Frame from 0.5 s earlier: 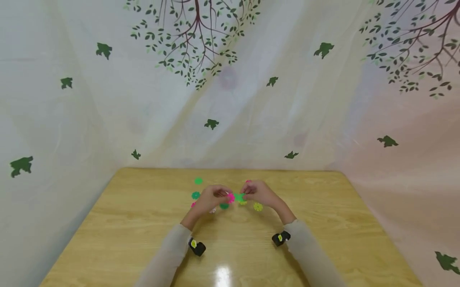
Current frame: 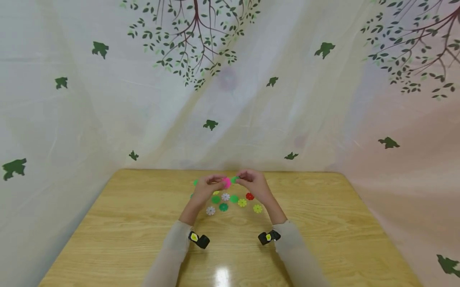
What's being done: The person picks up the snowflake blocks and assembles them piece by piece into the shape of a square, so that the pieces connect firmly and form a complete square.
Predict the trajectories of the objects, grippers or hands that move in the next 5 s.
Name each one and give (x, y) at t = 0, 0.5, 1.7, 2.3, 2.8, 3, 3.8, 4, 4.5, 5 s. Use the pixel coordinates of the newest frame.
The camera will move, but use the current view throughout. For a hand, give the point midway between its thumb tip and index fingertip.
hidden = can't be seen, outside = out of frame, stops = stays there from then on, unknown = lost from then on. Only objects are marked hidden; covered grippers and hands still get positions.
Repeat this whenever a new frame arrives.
pink snowflake block: (226, 183) (228, 178) (228, 180) (223, 179) (219, 180) stops
light green snowflake block: (234, 179) (234, 175) (234, 176) (229, 177) (226, 179) stops
yellow snowflake block: (242, 203) (242, 203) (242, 203) (242, 203) (242, 203) (242, 203) (241, 202) (241, 202) (241, 201) (236, 185)
left hand: (228, 181) (228, 176) (228, 177) (224, 177) (220, 178) stops
right hand: (237, 179) (236, 174) (236, 175) (232, 177) (243, 189) (243, 197) (241, 204) (241, 204) (242, 201) (237, 184)

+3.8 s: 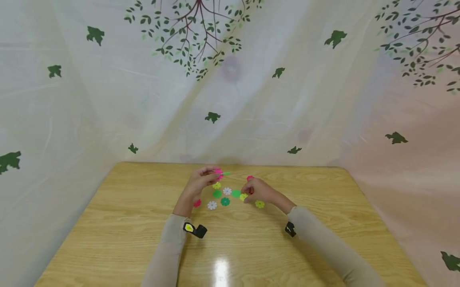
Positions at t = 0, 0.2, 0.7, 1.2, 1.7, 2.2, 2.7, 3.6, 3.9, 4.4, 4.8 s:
yellow snowflake block: (244, 197) (244, 197) (244, 196) (239, 181) (239, 173) (239, 174) (238, 174) (239, 173) (239, 174) (238, 175) (232, 174)
left hand: (220, 172) (220, 172) (221, 174) (222, 175) (224, 176) (225, 177) (226, 176) (227, 175) stops
right hand: (243, 198) (244, 199) (244, 196) (240, 179) (239, 171) (239, 172) (238, 172) (241, 171) (241, 172) (240, 173) (233, 172)

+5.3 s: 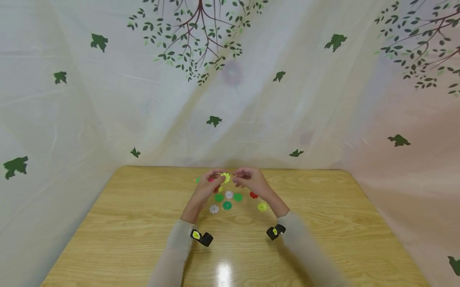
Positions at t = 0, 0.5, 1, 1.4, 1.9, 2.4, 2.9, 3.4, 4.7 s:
light green snowflake block: (238, 197) (238, 197) (238, 196) (239, 194) (239, 181) (236, 178) stops
right hand: (233, 178) (238, 194) (239, 198) (240, 194) (239, 180) (236, 177) stops

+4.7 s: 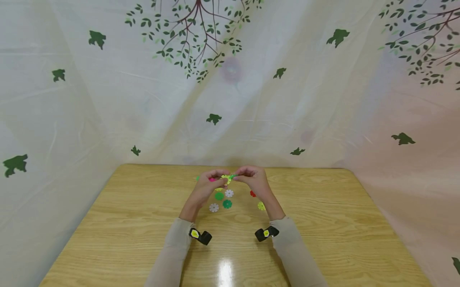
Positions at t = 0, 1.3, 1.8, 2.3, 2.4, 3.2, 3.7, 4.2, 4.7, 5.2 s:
yellow snowflake block: (227, 179) (227, 180) (227, 178) (227, 178) (228, 178) (219, 174) stops
light green snowflake block: (233, 177) (232, 177) (231, 176) (232, 176) (232, 175) (225, 171) (226, 172) stops
teal snowflake block: (227, 204) (227, 204) (227, 204) (227, 204) (227, 204) (227, 204) (226, 204) (230, 205) (236, 194) (239, 173)
left hand: (229, 178) (229, 178) (228, 177) (229, 177) (229, 176) (220, 172) (220, 173) (222, 175) stops
right hand: (235, 176) (234, 177) (235, 174) (235, 174) (235, 173) (230, 195) (227, 203) (232, 206) (236, 194) (239, 173)

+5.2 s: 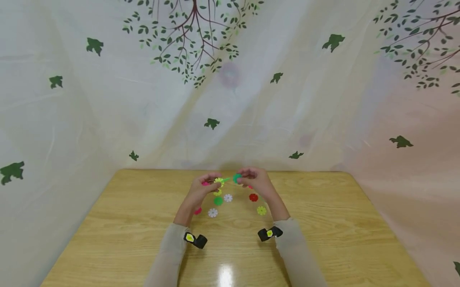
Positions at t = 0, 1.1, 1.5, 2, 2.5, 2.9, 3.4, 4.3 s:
pink snowflake block: (206, 183) (207, 184) (206, 184) (207, 183) (209, 184) (211, 185) (215, 200) (202, 197)
yellow snowflake block: (219, 182) (220, 182) (219, 182) (219, 180) (221, 182) (222, 182) (227, 190) (210, 185)
teal snowflake block: (237, 178) (234, 180) (233, 178) (233, 178) (233, 180) (234, 179) (235, 179) (217, 171)
left hand: (221, 180) (224, 181) (224, 180) (225, 180) (226, 183) (227, 182) (230, 181) (216, 173)

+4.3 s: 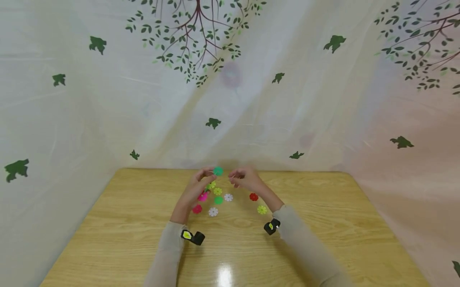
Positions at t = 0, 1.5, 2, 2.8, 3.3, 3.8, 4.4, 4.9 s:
pink snowflake block: (203, 197) (202, 197) (204, 200) (211, 200) (212, 200) (216, 200) (218, 199) (220, 201)
light green snowflake block: (208, 190) (206, 188) (208, 192) (214, 193) (216, 193) (219, 193) stops
yellow snowflake block: (211, 185) (210, 184) (212, 186) (219, 188) (220, 188) (223, 187) stops
teal snowflake block: (218, 171) (214, 171) (214, 172) (222, 174) (224, 174) (226, 172) stops
white snowflake block: (229, 197) (229, 198) (232, 196) (231, 175) stops
left hand: (217, 173) (213, 173) (215, 172) (222, 173) (223, 173) (225, 173) stops
right hand: (230, 179) (230, 200) (232, 196) (232, 176) (233, 176) stops

